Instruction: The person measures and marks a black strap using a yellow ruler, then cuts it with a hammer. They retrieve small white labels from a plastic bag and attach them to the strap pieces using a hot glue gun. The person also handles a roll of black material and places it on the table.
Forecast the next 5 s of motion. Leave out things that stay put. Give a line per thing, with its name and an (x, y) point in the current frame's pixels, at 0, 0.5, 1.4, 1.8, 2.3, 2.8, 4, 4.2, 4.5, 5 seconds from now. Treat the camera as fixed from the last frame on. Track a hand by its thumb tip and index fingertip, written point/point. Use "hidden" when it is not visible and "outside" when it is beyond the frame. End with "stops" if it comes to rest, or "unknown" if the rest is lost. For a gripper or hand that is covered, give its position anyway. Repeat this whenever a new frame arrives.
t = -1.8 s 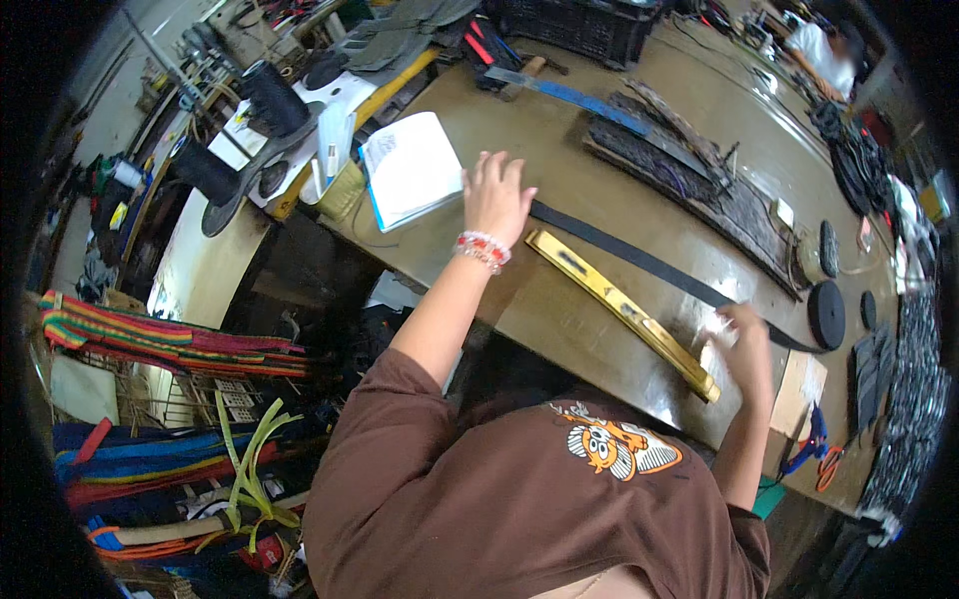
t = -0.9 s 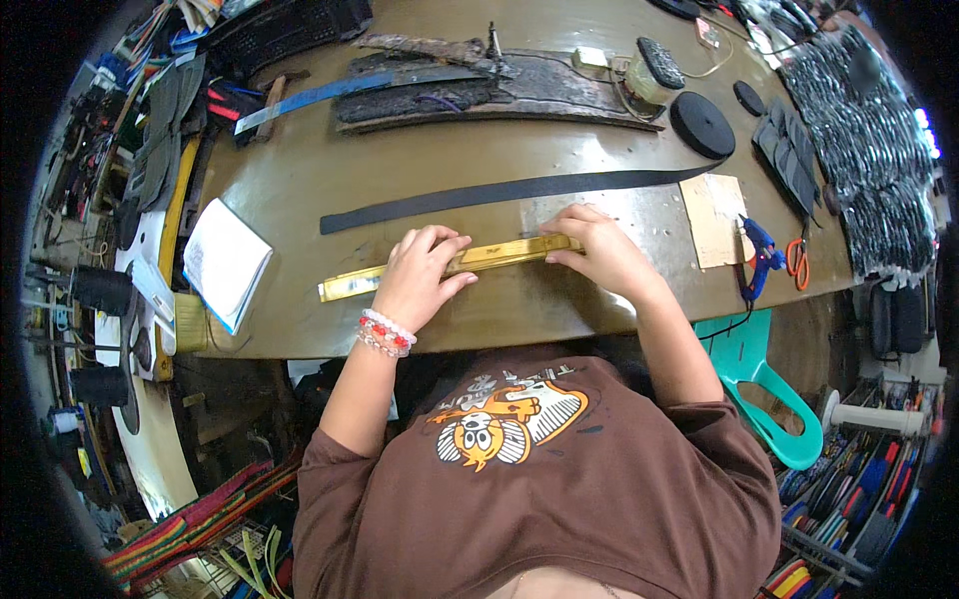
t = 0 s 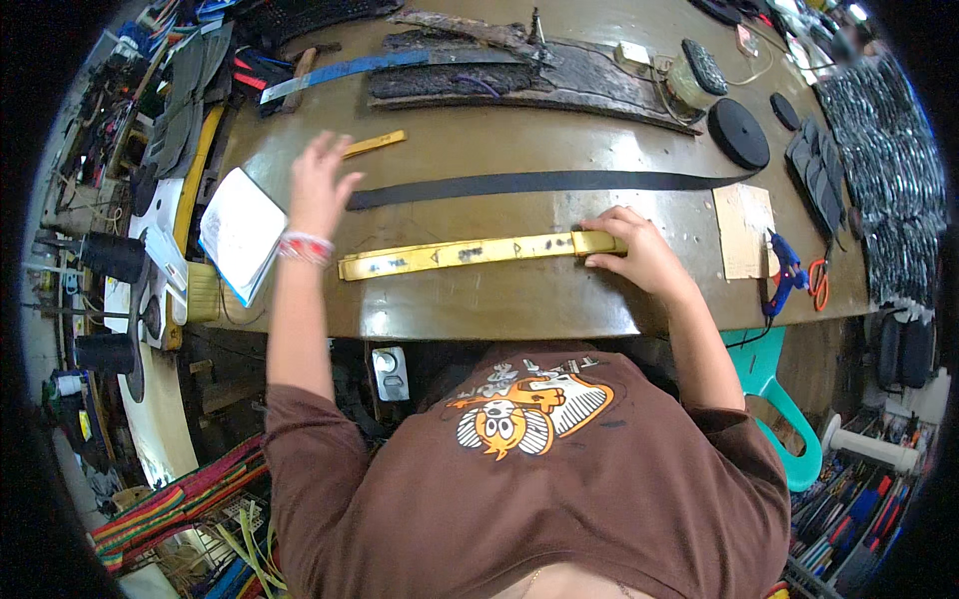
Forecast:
yellow ruler strip: (479, 252) (479, 250) (457, 243) (457, 243) (457, 243) (471, 254) (488, 213) stops
bundle of yellow ruler strips: (479, 258) (479, 258) (423, 141) stops
long black strap: (502, 183) (502, 183) (502, 183) (502, 183) (502, 183) (523, 225) (488, 237) stops
left hand: (355, 168)/(345, 138) (481, 267)/(477, 238) (172, 286)/(167, 279) (178, 290)/(174, 287) (383, 262)/(379, 243) (429, 251)/(420, 240) unknown
right hand: (592, 261)/(585, 229) (575, 260)/(570, 231) (553, 182)/(537, 154) (574, 183)/(562, 158) (469, 246)/(450, 205) (623, 198)/(619, 186) unknown

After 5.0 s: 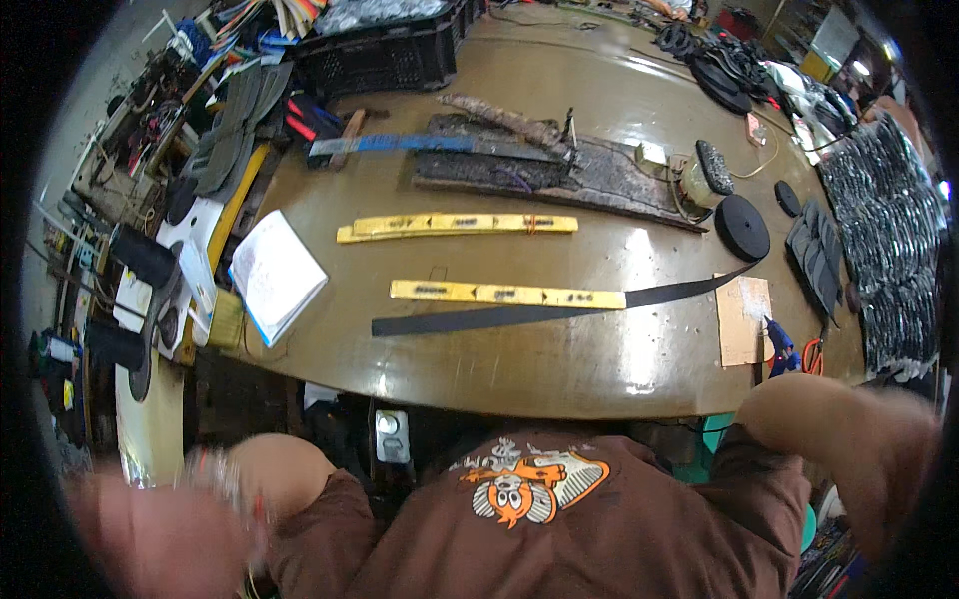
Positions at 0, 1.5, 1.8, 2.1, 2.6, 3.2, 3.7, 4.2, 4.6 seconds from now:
yellow ruler strip: (508, 295) (509, 314) (508, 314) (501, 316) (490, 314) (501, 321) (499, 323) (489, 322) (483, 325)
long black strap: (502, 317) (678, 289) (675, 290) (679, 289) (636, 291) stops
thin marking stick: hidden (615, 269) (614, 273) (604, 288) (584, 297) (480, 290) (514, 289) (546, 289) (582, 280)
left hand: (246, 396)/(206, 391) (427, 359)/(418, 330) (427, 359)/(415, 329) (425, 360)/(415, 325) (423, 354)/(425, 322) (442, 365)/(451, 325) (444, 364)/(449, 330) (463, 342)/(508, 308) (462, 344)/(511, 311)
right hand: (829, 403)/(819, 397) (611, 315)/(605, 291) (609, 316)/(604, 293) (604, 320)/(599, 292) (557, 295)/(554, 291) (470, 310)/(473, 301) (460, 324)/(456, 314) (535, 306)/(536, 300) (523, 314)/(518, 308)

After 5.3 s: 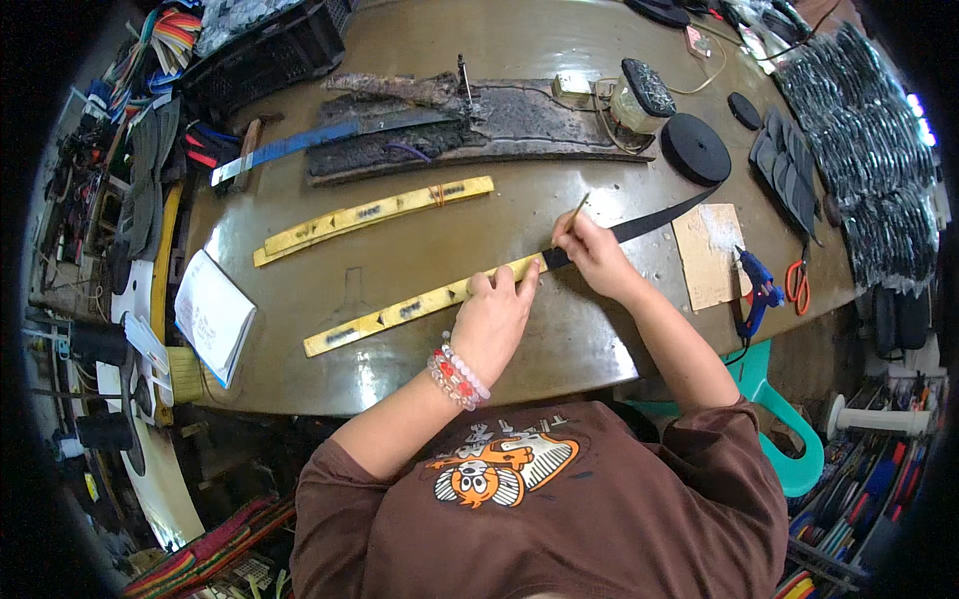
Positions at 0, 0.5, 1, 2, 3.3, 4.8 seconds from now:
yellow ruler strip: (426, 302) (426, 304) (493, 338) (484, 283) (506, 274) (505, 269)
long black strap: (557, 258) (557, 258) (481, 286) (326, 352) stops
thin marking stick: (575, 213) (602, 216) (633, 221) (485, 312) hidden (647, 269)
left hand: (504, 304)/(527, 264) (502, 304)/(528, 264) (557, 322)/(550, 292) (395, 346)/(394, 319) (436, 340)/(457, 297) (487, 290)/(527, 268)
right hand: (554, 241)/(554, 237) (547, 262)/(545, 255) (595, 206)/(594, 206) (516, 287)/(498, 266) (475, 288)/(474, 279) (609, 240)/(601, 218)

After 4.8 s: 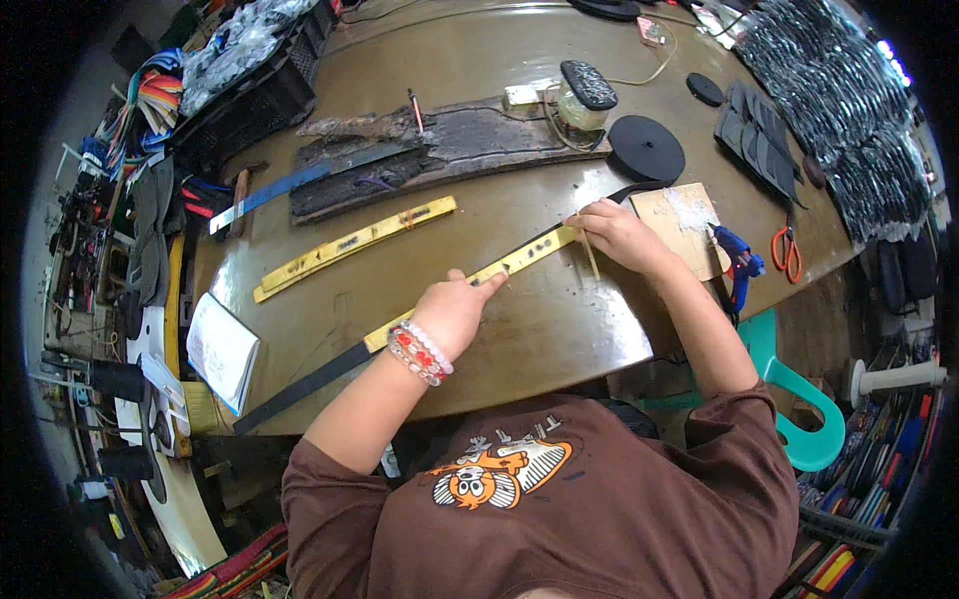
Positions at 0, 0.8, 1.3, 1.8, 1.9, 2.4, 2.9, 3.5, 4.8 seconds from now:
yellow ruler strip: (477, 280) (471, 285) (469, 288) (416, 257) stops
long black strap: (322, 374) (322, 374) (322, 374) (387, 327) (387, 329) (426, 126) (364, 245) (358, 255) (364, 276)
thin marking stick: (590, 255) (615, 185) (565, 232) (503, 291) stops
left hand: (464, 302)/(500, 277) (552, 256)/(570, 228) (552, 257)/(566, 232) (490, 229)/(493, 215) (510, 234)/(508, 223) (408, 117)/(398, 129) (411, 117)/(402, 128) (386, 112)/(380, 124) (369, 121)/(365, 128)
right hand: (578, 239)/(567, 219) (587, 207)/(580, 198) (584, 226)/(579, 217) (586, 221)/(585, 208) (569, 227)/(570, 216) (440, 120)/(455, 120) (438, 112)/(453, 119) (468, 115)/(482, 97) (484, 126)/(499, 119)

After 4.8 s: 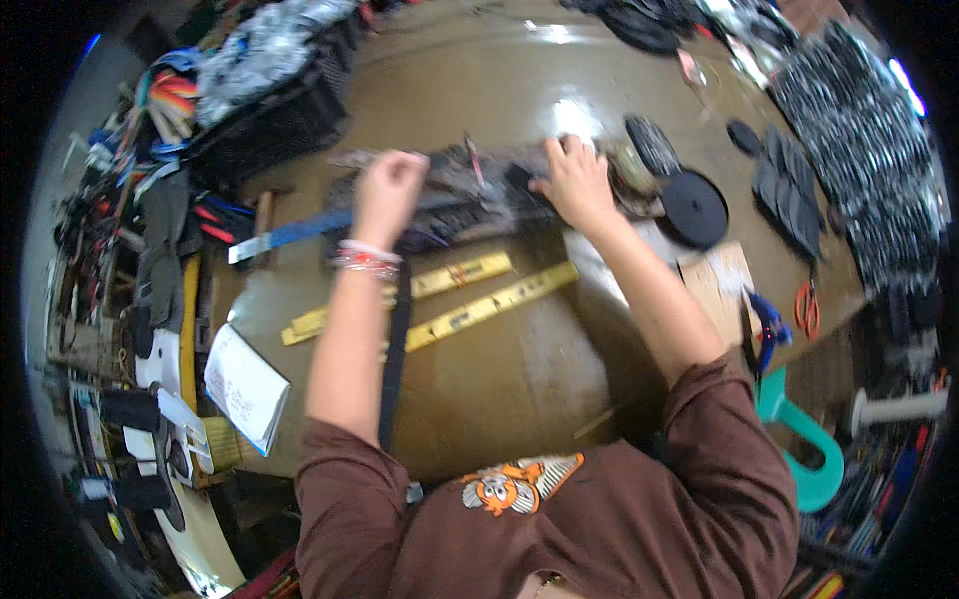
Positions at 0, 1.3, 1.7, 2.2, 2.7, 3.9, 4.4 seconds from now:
long black strap: (397, 314) (486, 354) (476, 356) (468, 164) (471, 171) (498, 405) (492, 417)
left hand: (416, 159)/(410, 165) (370, 421)/(359, 413) (455, 373)/(441, 362) (448, 164)/(437, 169) (453, 170)/(441, 176) (429, 420)/(422, 411) (445, 425)/(436, 411)
right hand: (538, 175)/(554, 167) (631, 284)/(630, 307) (506, 349)/(500, 328) (503, 161)/(519, 155) (500, 170)/(512, 169) (579, 394)/(562, 373) (570, 413)/(568, 401)

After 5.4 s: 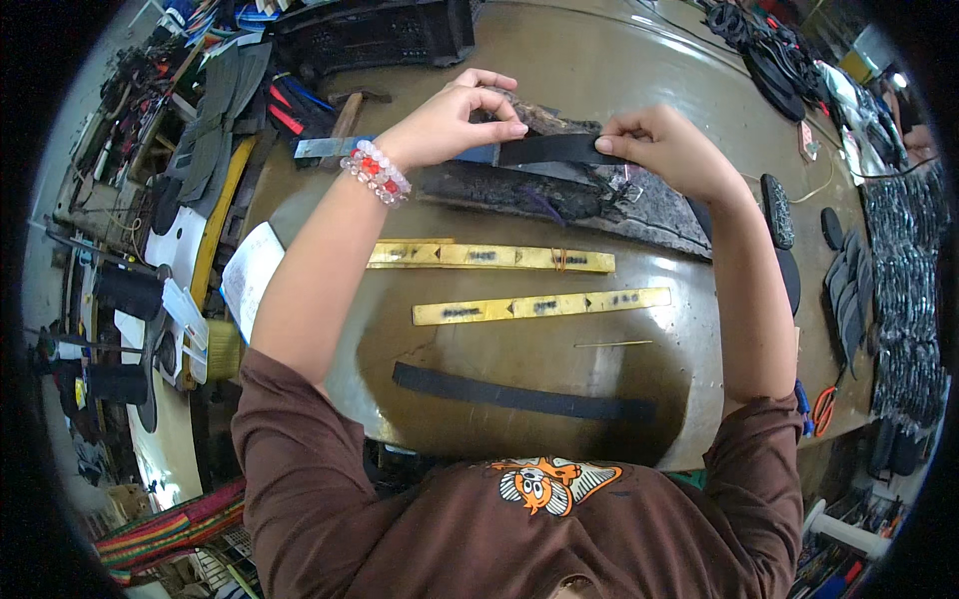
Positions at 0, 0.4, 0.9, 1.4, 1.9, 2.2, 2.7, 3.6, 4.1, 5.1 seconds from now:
roll of black webbing: (788, 282) (788, 282) (788, 282) (788, 282) (788, 282) (788, 282) (788, 282) (788, 282) (766, 269) (702, 387)
short black strap piece: hidden hidden hidden (549, 156) (467, 311) stops
short black strap piece: hidden hidden hidden hidden hidden hidden (563, 158) (487, 282) stops
left hand: (520, 137)/(506, 138) (511, 133)/(502, 131) (492, 147)/(476, 146) (483, 149)/(467, 149) (519, 158)/(518, 129) (534, 148)/(511, 144) (510, 151)/(495, 151) (469, 261)/(470, 240) (636, 321)/(643, 328) (685, 316)/(674, 308)
right hand: (600, 145)/(608, 151) (581, 135)/(584, 134) (659, 170)/(673, 175) (639, 182)/(652, 183) (630, 166)/(640, 174) (619, 167)/(635, 167) (649, 171)/(661, 175) (681, 308)/(689, 303) (783, 272)/(785, 289) (662, 398)/(700, 354)

